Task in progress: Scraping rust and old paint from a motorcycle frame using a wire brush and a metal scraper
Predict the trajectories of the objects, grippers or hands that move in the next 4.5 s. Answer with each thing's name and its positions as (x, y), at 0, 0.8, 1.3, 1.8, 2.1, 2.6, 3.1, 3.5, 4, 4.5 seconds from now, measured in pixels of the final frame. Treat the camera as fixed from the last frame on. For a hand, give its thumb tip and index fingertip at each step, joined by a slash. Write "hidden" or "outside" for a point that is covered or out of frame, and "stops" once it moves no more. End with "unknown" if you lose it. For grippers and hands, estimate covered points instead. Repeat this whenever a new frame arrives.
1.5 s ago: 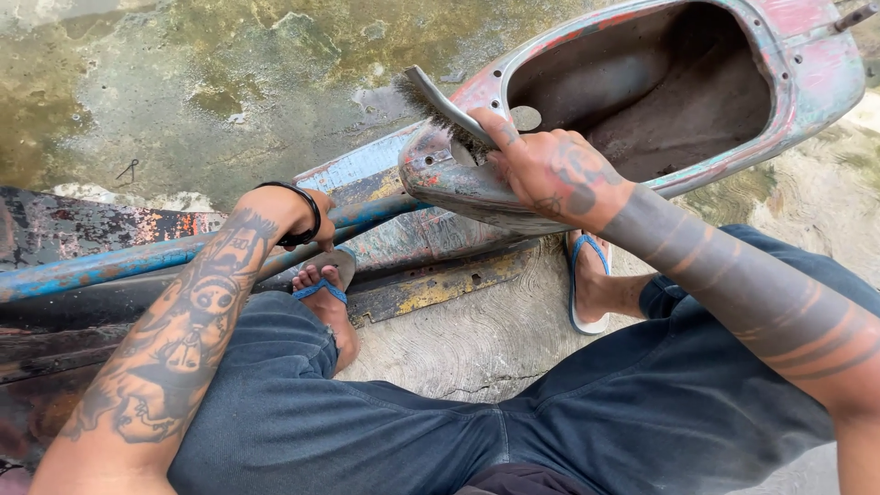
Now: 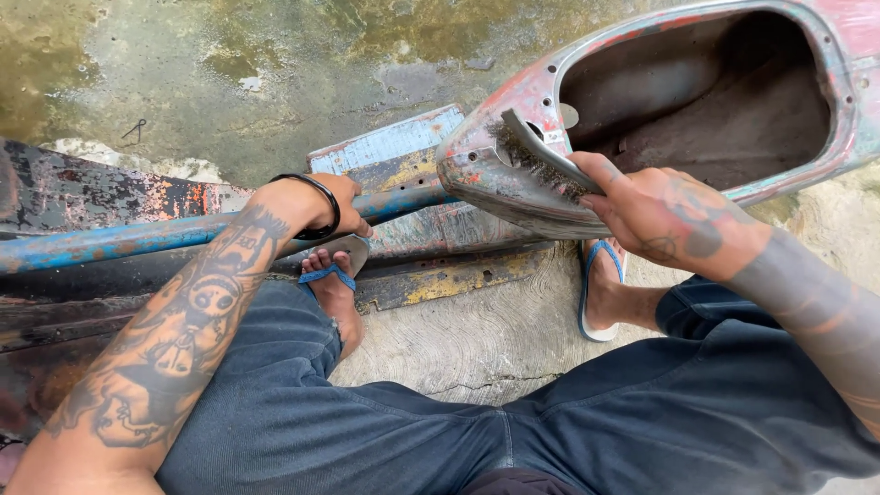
wire brush: (547, 155) (513, 142) (517, 147) (521, 152) (535, 152) (507, 148) (538, 165) (533, 160) (498, 150) (516, 161)
left hand: (375, 232)/(358, 189) (373, 235)/(353, 202) (374, 234)/(357, 195) (374, 235)/(356, 201) (372, 235)/(354, 201) (373, 233)/(357, 196) (373, 240)/(355, 209) (373, 232)/(354, 207) (374, 241)/(355, 207) (373, 235)/(356, 200)
right hand: (592, 212)/(573, 165) (565, 194)/(550, 151) (562, 196)/(556, 162) (571, 195)/(553, 158) (582, 199)/(568, 164) (555, 194)/(554, 167) (587, 210)/(566, 174) (584, 198)/(562, 158) (559, 186)/(536, 148) (575, 197)/(550, 165)

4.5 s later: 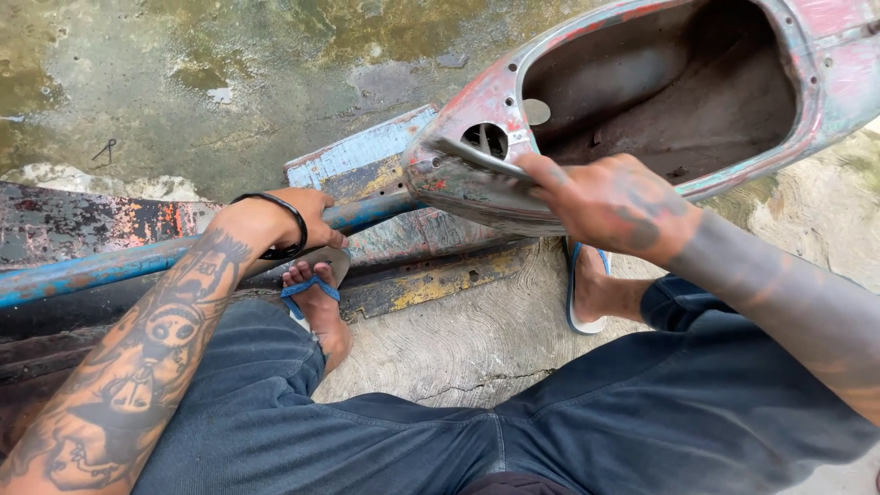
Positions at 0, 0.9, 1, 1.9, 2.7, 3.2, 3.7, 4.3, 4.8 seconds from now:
wire brush: (483, 162) (518, 157) (534, 158) (515, 146) (538, 155) (525, 146) (498, 142) (491, 143) (519, 159)
right hand: (545, 195)/(517, 164) (565, 202)/(554, 161) (576, 204)/(564, 163) (564, 192)/(546, 152) (583, 206)/(572, 168) (567, 196)/(554, 155) (555, 180)/(540, 149) (547, 191)/(538, 151) (565, 204)/(555, 166)

